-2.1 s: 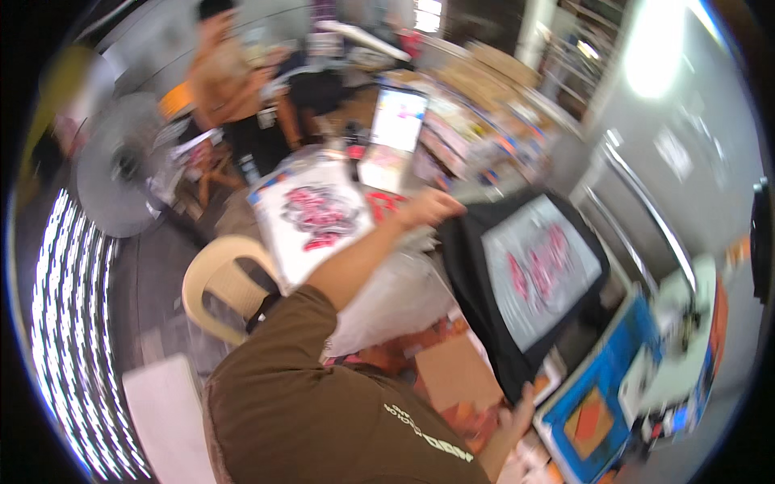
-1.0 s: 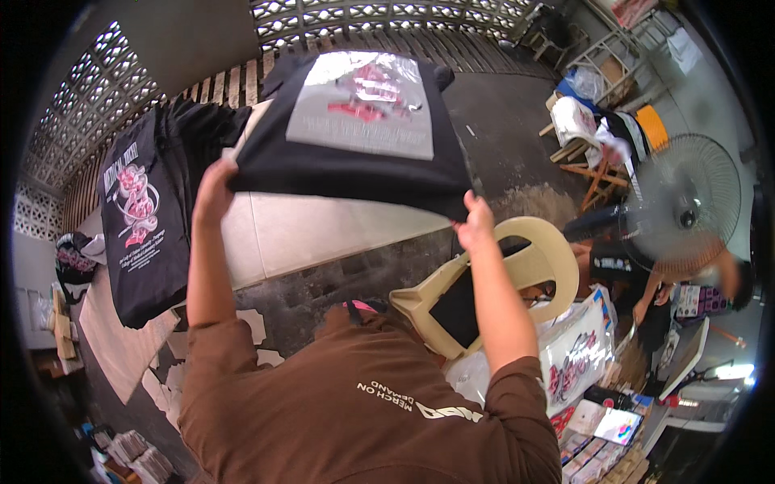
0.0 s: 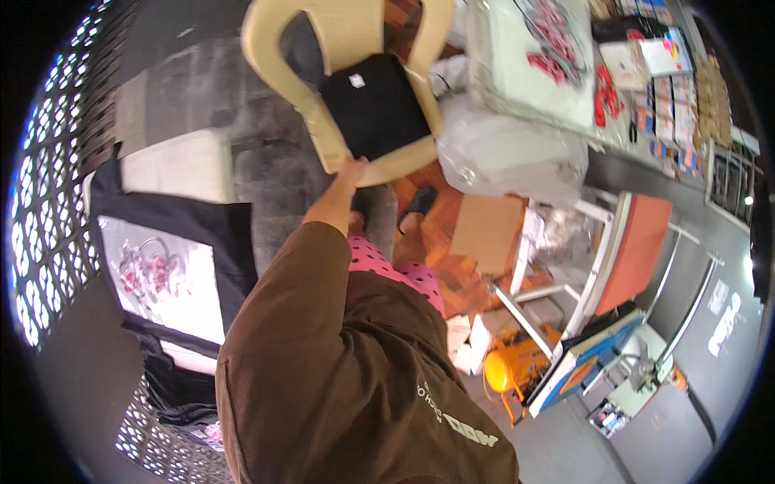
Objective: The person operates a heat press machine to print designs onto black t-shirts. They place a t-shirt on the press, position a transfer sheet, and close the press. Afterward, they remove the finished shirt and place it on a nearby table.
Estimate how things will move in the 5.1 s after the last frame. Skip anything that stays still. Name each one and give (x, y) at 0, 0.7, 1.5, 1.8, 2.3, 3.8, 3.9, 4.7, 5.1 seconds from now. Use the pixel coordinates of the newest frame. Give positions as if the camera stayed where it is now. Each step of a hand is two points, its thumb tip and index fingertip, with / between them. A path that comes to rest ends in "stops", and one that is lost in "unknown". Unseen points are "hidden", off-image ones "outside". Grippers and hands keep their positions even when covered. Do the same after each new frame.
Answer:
plain black t-shirt: (375, 109) (472, 193) (555, 384) (527, 368) (462, 342) (630, 275) (631, 274) (616, 239) (617, 239)
cardboard shirt insert: hidden hidden hidden (496, 366) (455, 348) hidden hidden hidden hidden
left hand: (367, 154)/(360, 158) (427, 237)/(448, 197) (531, 377)/(536, 373) (513, 361)/(525, 346) (478, 322)/(482, 321) (645, 210)/(649, 212) (645, 209)/(648, 210) (639, 119)/(639, 109) (636, 96)/(632, 79)
right hand: (444, 373)/(445, 374) (479, 291)/(474, 283) (559, 396)/(569, 388) (486, 370)/(490, 369) (438, 367)/(437, 365) (579, 356)/(576, 355) (583, 357)/(579, 356) (609, 272)/(617, 277) (610, 276)/(617, 279)

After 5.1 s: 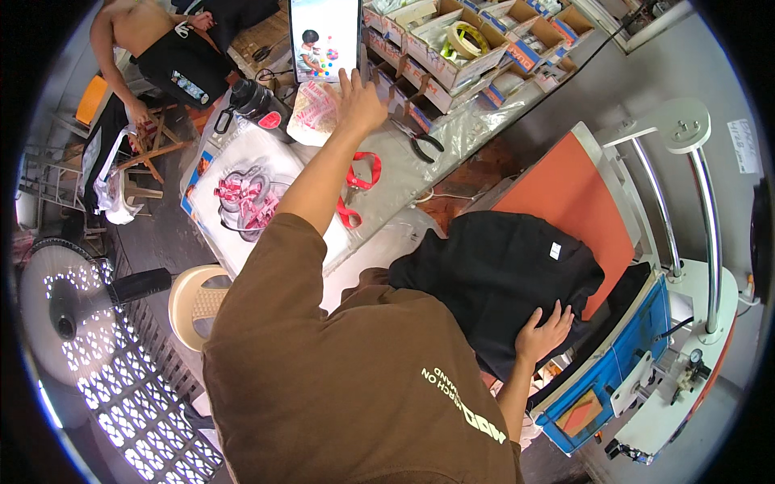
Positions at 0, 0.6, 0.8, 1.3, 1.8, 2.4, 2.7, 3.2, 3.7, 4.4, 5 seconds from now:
plain black t-shirt: (503, 281) (505, 279) (506, 278) hidden hidden (507, 279) (506, 278) (518, 297) (524, 300) (506, 286) (524, 359)
left hand: (385, 100)/(367, 87) (364, 103)/(343, 94) (343, 91)/(316, 86) (335, 77)/(313, 79) (354, 97)/(330, 87) (358, 95)/(332, 81) (368, 101)/(356, 86) (522, 250)/(533, 227) (522, 238)/(514, 218) (512, 207)/(510, 193) (452, 264)/(459, 257)

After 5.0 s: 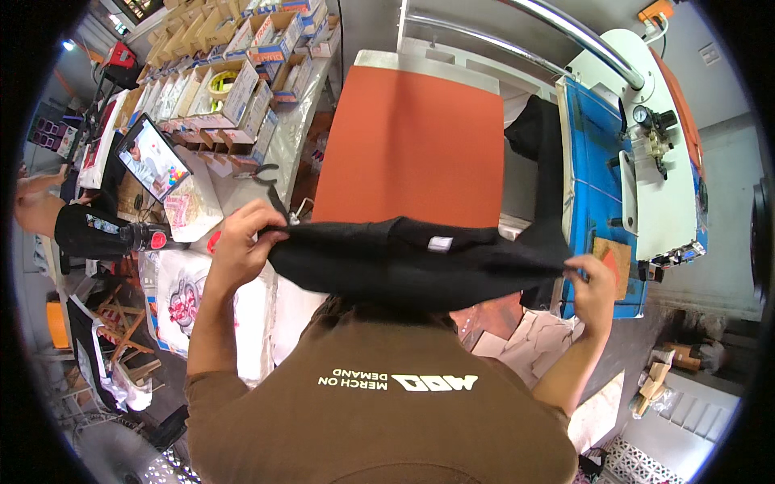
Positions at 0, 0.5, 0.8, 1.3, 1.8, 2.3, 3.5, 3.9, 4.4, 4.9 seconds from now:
plain black t-shirt: (412, 264) (405, 284) (417, 168) (411, 174) (412, 165) (410, 170) (408, 172) (400, 181) (405, 192) (407, 176)
left hand: (275, 238)/(270, 229) (192, 227)/(185, 224) (300, 70)/(288, 71) (324, 67)/(320, 69) (413, 91)/(418, 80) (348, 65)/(341, 68) (289, 231)/(293, 233) (289, 234)/(296, 235) (277, 228)/(285, 228) (314, 241)/(326, 248)
right hand: (573, 276)/(572, 265) (622, 301)/(620, 296) (578, 121)/(591, 135) (530, 108)/(526, 110) (434, 99)/(446, 82) (504, 99)/(512, 107) (502, 264)/(494, 264) (510, 272)/(505, 276) (506, 267)/(501, 271) (487, 266)/(473, 263)

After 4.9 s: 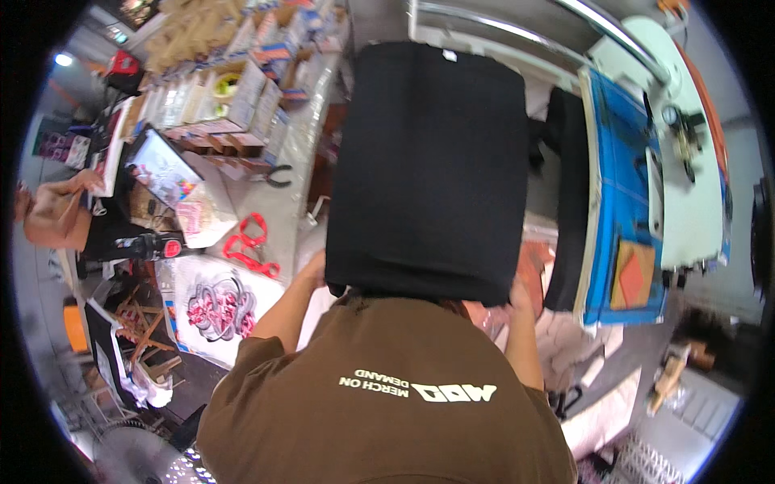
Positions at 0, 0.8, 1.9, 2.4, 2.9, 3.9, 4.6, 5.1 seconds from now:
left hand: (333, 242)/(345, 249) (344, 78)/(349, 84) (345, 66)/(342, 69) (442, 77)/(444, 68) (349, 78)/(359, 89) (356, 83)/(351, 85) (310, 238)/(316, 238) (310, 239)/(318, 236)
right hand: (510, 266)/(496, 263) (537, 107)/(527, 111) (540, 103)/(550, 109) (451, 81)/(456, 71) (528, 111)/(519, 114) (536, 119)/(537, 122) (537, 275)/(530, 271) (524, 265)/(517, 264)

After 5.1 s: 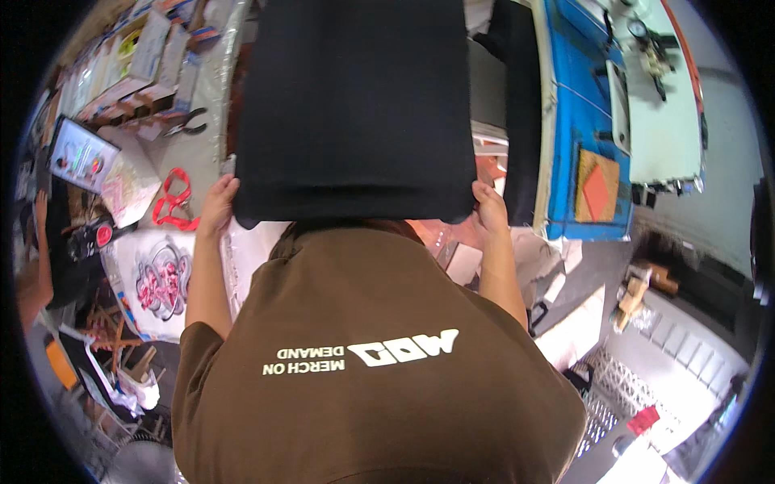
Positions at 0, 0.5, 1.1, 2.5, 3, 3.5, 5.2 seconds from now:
plain black t-shirt: (355, 103) (354, 90) (354, 90) (367, 88) stops
small pink logo transfer sheet: hidden hidden hidden (407, 141) (407, 138) (428, 29) (424, 21)
left hand: (237, 179)/(246, 174) (208, 192)/(208, 189) (121, 186)/(112, 176) outside outside (395, 20)/(402, 13) (402, 41)/(402, 22)
right hand: (475, 183)/(466, 182) (490, 138)/(498, 135) (418, 135)/(439, 107) (426, 146)/(425, 147) (425, 146)/(424, 147) (448, 30)/(448, 31) (435, 51)/(452, 33)

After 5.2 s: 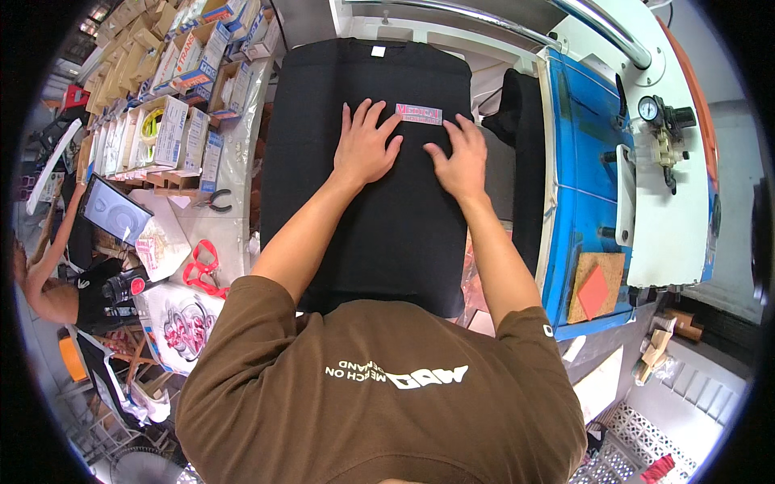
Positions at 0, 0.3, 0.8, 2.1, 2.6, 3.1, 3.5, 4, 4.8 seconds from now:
small pink logo transfer sheet: (419, 114) (418, 116) (419, 116) (419, 116) (418, 117) (419, 134) stops
blue and white heat press head: (609, 194) (609, 194) (609, 194) (609, 194) (609, 194) (609, 194) (609, 194) (606, 194) (561, 185)
left hand: (399, 137)/(398, 115) (396, 138)/(397, 116) (396, 138)/(398, 117) (395, 138)/(398, 116) (395, 134)/(396, 114) (391, 130)/(392, 118) (374, 127)/(379, 116) (388, 128)/(392, 116) (386, 123)/(387, 111)

